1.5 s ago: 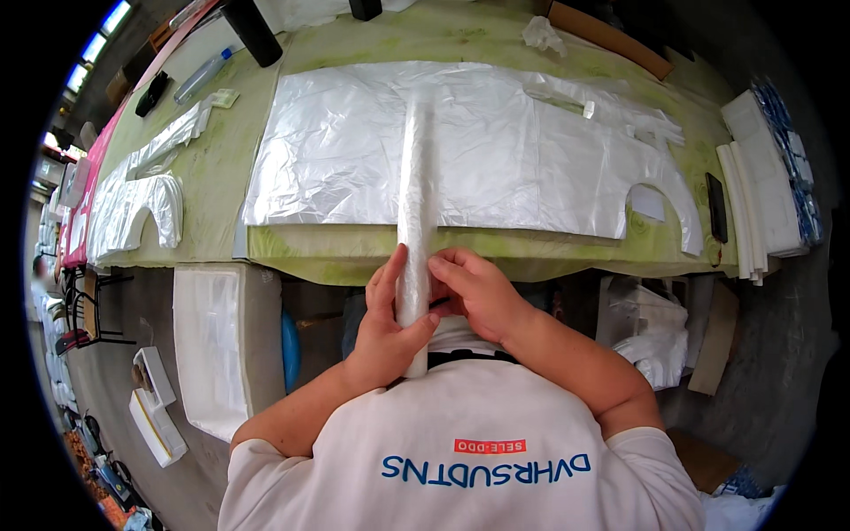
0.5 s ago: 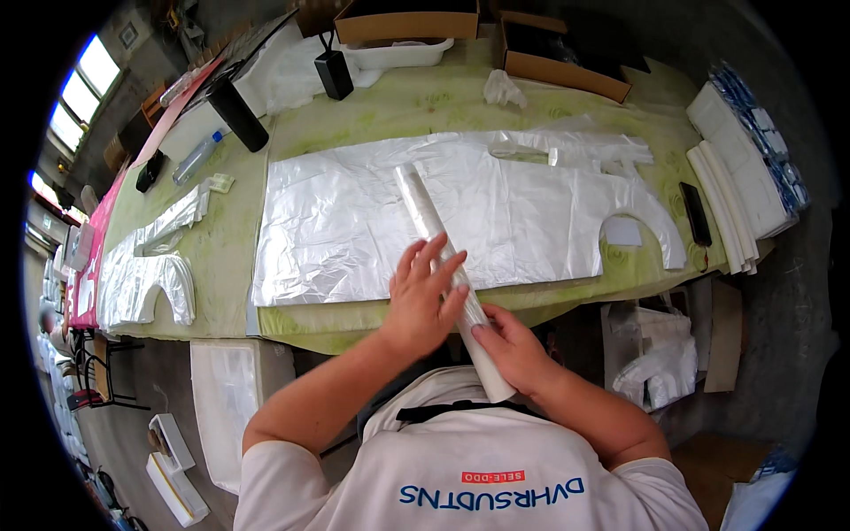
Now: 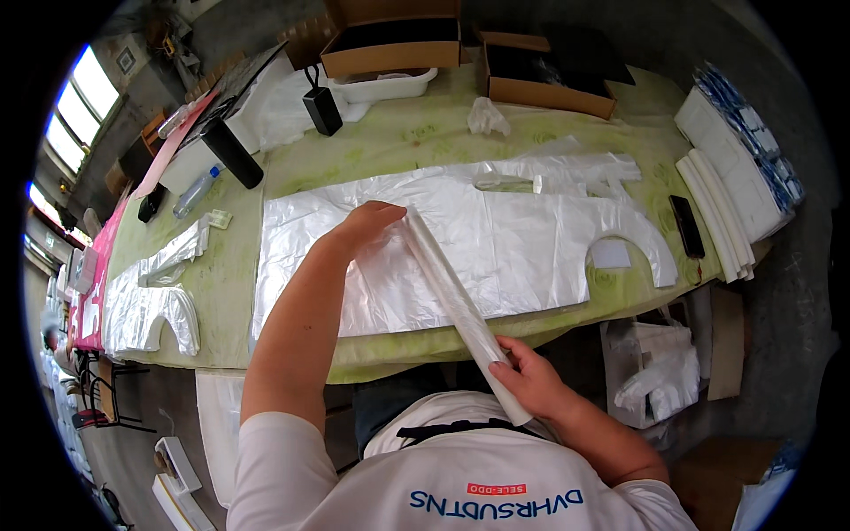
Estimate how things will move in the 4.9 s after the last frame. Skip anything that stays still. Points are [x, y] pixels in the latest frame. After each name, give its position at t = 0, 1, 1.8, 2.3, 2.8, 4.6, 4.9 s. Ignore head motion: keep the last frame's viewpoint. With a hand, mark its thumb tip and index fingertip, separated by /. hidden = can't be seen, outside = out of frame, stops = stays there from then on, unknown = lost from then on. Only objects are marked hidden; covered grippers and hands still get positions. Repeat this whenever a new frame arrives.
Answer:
long white tube: [465, 316] [568, 419] [481, 237] [506, 207] stops
thin white plastic apron: [452, 292] [447, 286] [448, 316] [454, 320] [430, 269] [447, 282] [449, 288]
left hand: [402, 215]/[399, 213] [401, 219]/[394, 212] [439, 355]/[464, 308] [448, 343]/[469, 315] [432, 309]/[407, 266] [430, 302]/[423, 292] [458, 313]/[450, 263]
right hand: [490, 367]/[491, 340] [603, 474]/[608, 452] [548, 265]/[547, 227] [495, 345]/[476, 317] [439, 269]/[452, 276] [462, 292]/[473, 292] [467, 291]/[464, 261]

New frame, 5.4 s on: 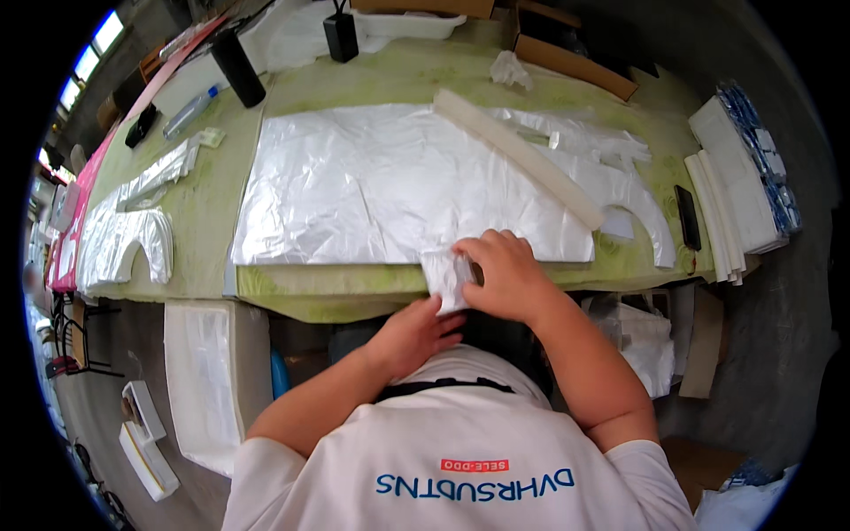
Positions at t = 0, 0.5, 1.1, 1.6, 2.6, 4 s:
thin white plastic apron: [446, 280] [439, 331] [426, 329] [373, 330] [238, 401] hidden
thin white plastic apron: [445, 183] [445, 183] [445, 183] [445, 183] [445, 183] [479, 203]
left hand: [437, 296]/[451, 296] [430, 309]/[424, 309] [411, 340]/[392, 328] [348, 343]/[349, 325] [248, 406]/[241, 399] [558, 245]/[560, 224]
right hand: [470, 280]/[462, 244] [455, 304]/[457, 288] [449, 302]/[450, 297] [438, 309]/[436, 303] [419, 318]/[416, 311] [532, 290]/[541, 267]

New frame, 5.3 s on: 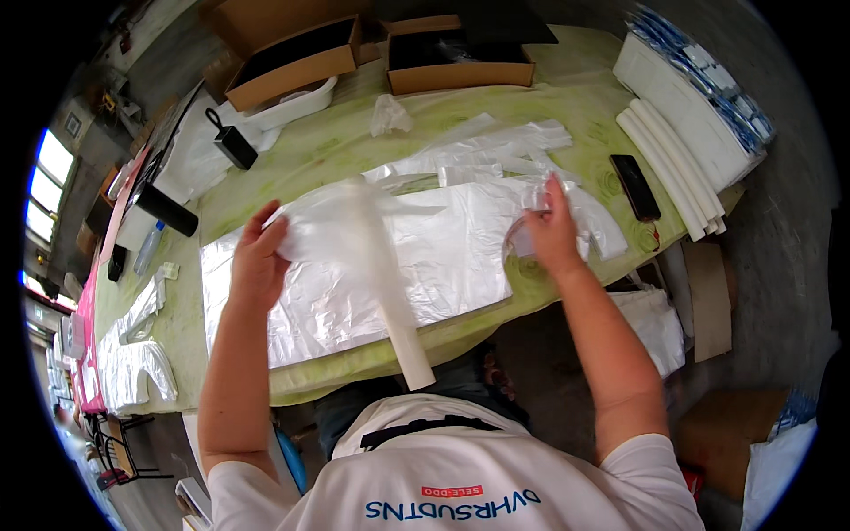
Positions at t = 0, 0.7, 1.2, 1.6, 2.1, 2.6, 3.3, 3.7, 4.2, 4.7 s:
long white tube: [389, 285] [389, 285] [389, 285] [350, 298] [315, 305] [300, 304] stops
thin white plastic apron: [379, 239] [384, 257] [369, 254] [371, 257] [382, 255] [392, 256] [378, 254] [390, 248] [380, 251] [396, 252]
left hand: [288, 220]/[286, 205] [341, 278]/[337, 247] [314, 264]/[311, 250] [350, 279]/[343, 251] [344, 282]/[343, 264] [325, 307]/[320, 270] [319, 306]/[313, 272] [320, 305]/[313, 272] unknown
right hand: [528, 211]/[551, 175] [403, 345]/[391, 328] [408, 330]/[398, 312] [381, 344]/[368, 318] [376, 313]/[369, 287] [384, 202]/[401, 170] [366, 250]/[368, 215] [453, 147]/[486, 121] [369, 283]/[349, 254] [408, 163]/[437, 119]

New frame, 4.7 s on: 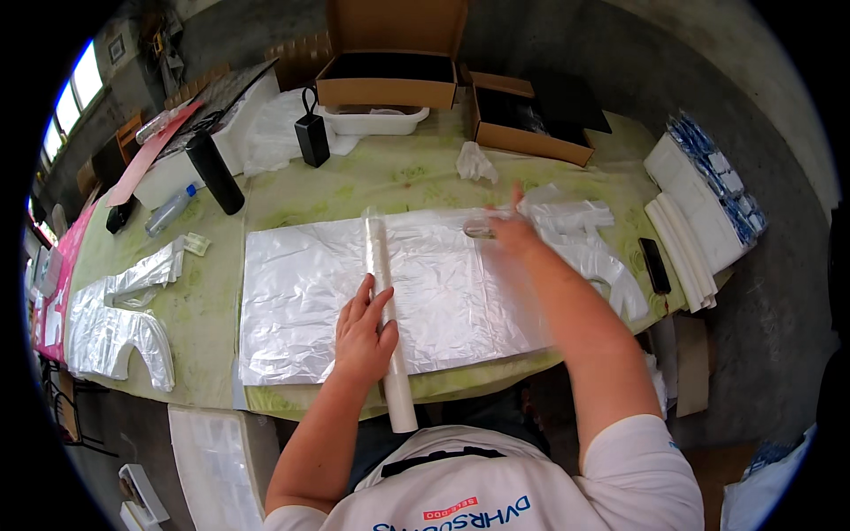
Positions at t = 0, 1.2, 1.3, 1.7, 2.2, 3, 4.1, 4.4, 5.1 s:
long white tube: [386, 323] [386, 324] [382, 326] [380, 326] [342, 332] [244, 334] [437, 354] [443, 359] [444, 360]
thin white plastic apron: [442, 289] [431, 289] [425, 290] [421, 293] [409, 292] [398, 290] [425, 337] stops
left hand: [386, 328]/[384, 295] [389, 323]/[386, 289] [387, 325]/[382, 293] [343, 333]/[336, 318] [345, 329]/[344, 316] [265, 347]/[225, 314] [388, 323]/[371, 282] [383, 273]/[369, 254] [367, 241]/[357, 269]
right hand: [479, 210]/[510, 178] [418, 288]/[419, 246] [381, 318]/[371, 272] [371, 345]/[363, 319] [390, 374]/[383, 361] [435, 424]/[424, 421] [468, 415]/[462, 372] [484, 423]/[478, 382] [489, 421]/[480, 381]

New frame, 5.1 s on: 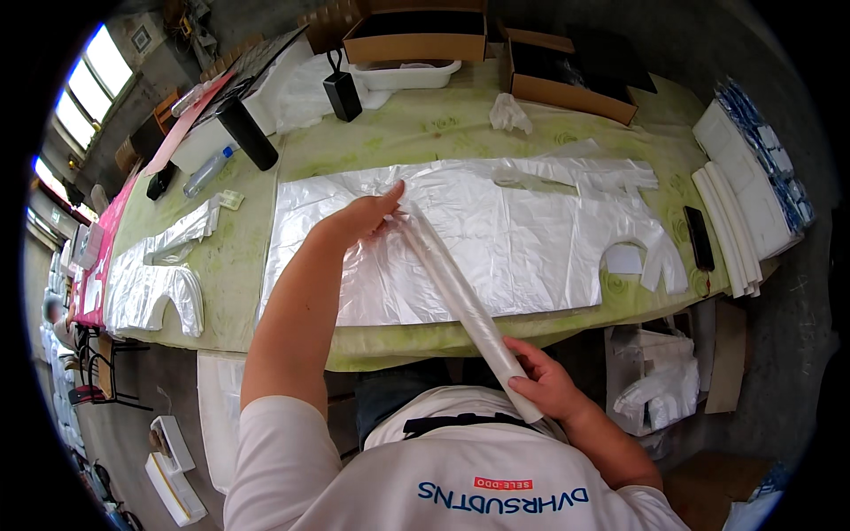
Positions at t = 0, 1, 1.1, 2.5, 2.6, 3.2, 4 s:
long white tube: [467, 312] [497, 347] [517, 369] [493, 204] stops
thin white plastic apron: [456, 289] [453, 287] [452, 288] [445, 289] [451, 298] [449, 282] [451, 272]
left hand: [403, 186]/[394, 215] [403, 213]/[400, 214] [402, 215]/[397, 211] [449, 341]/[474, 316] [448, 340]/[472, 317] [431, 304]/[399, 252] [470, 301]/[441, 241]
right hand: [506, 384]/[504, 339] [536, 429]/[539, 383] [564, 451]/[564, 416] [500, 297]/[484, 258] [485, 317]/[468, 281] [455, 299]/[450, 281] [454, 266]/[459, 251]

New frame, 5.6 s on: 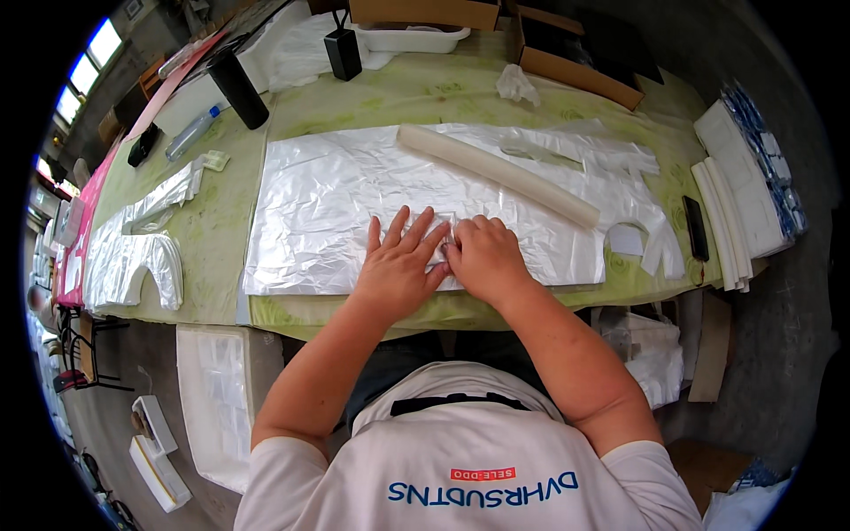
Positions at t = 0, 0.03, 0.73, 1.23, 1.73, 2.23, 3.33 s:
thin white plastic apron: [445, 246] [444, 245] [437, 331] [440, 353] [378, 354] [223, 413] [246, 415]
left hand: [443, 267]/[439, 225] [447, 271]/[443, 225] [431, 323]/[443, 317] [416, 347]/[418, 334] [360, 370]/[360, 361] [209, 416]/[211, 413] [251, 419]/[246, 415]
right hand: [452, 249]/[460, 237] [453, 248]/[460, 233] [460, 329]/[449, 300] [454, 338]/[455, 325] [447, 342]/[444, 331] [437, 348]/[432, 340] [435, 353]/[429, 344]

